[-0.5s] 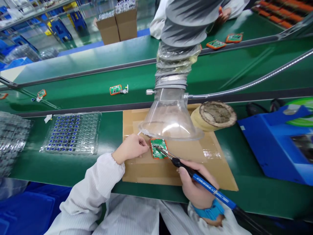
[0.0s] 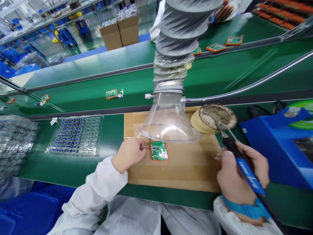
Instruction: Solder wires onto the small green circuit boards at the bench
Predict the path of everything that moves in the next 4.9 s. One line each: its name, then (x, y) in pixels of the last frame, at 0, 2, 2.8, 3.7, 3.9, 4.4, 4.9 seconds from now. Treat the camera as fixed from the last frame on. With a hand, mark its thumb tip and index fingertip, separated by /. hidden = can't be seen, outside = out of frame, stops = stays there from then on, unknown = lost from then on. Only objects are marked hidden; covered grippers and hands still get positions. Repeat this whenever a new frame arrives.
blue-handled soldering iron: (247, 172) (176, 176) hidden hidden (175, 176) (189, 177) (196, 177)
small blue wired component: hidden hidden hidden (72, 151) (91, 152) hidden hidden
left hand: (144, 150)/(143, 153) (155, 163)/(152, 153) (72, 153)/(75, 154) (71, 152)/(72, 154) (87, 151)/(88, 153) (167, 167)/(162, 167) (165, 163)/(163, 165)
right hand: (225, 154)/(239, 146) (166, 170)/(165, 156) unknown

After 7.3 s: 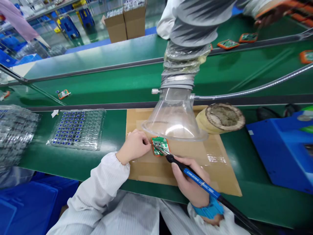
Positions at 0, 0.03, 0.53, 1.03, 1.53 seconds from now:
blue-handled soldering iron: (195, 178) (195, 177) (194, 176) (196, 179) (203, 180)
right hand: (173, 162)/(173, 160) (173, 162)/(173, 160) (174, 162)/(174, 160) (174, 164)/(174, 161) (178, 163)/(180, 160)

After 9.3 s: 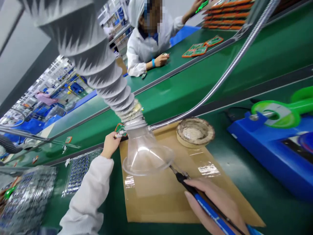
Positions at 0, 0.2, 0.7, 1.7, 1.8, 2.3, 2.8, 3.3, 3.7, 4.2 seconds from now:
blue-handled soldering iron: (205, 205) (201, 205) (201, 209) (177, 205) (177, 206) (177, 208) (204, 212) (189, 215) stops
green circuit board in orange case: (119, 129) (120, 154) (153, 177) (151, 180) (151, 180) (152, 179) stops
left hand: (121, 136)/(119, 140) (124, 164)/(116, 173) (142, 186)/(147, 186) (158, 202)/(158, 214) (157, 204)/(160, 215) (154, 196)/(155, 199) (146, 177)/(147, 183) stops
right hand: (188, 193)/(186, 185) (182, 189)/(181, 182) (175, 187)/(177, 177) (155, 194)/(157, 183) (155, 196)/(157, 184) (153, 193)/(157, 184) (178, 195)/(177, 189) (168, 197)/(168, 193) stops

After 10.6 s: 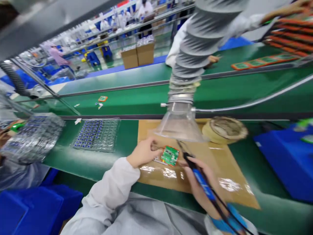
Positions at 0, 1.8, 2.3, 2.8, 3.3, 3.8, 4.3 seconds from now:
blue-handled soldering iron: (203, 184) hidden (196, 173) (197, 175) (201, 170) (198, 170) (194, 170)
green circuit board in orange case: (170, 156) hidden (175, 152) (178, 152) (180, 150) stops

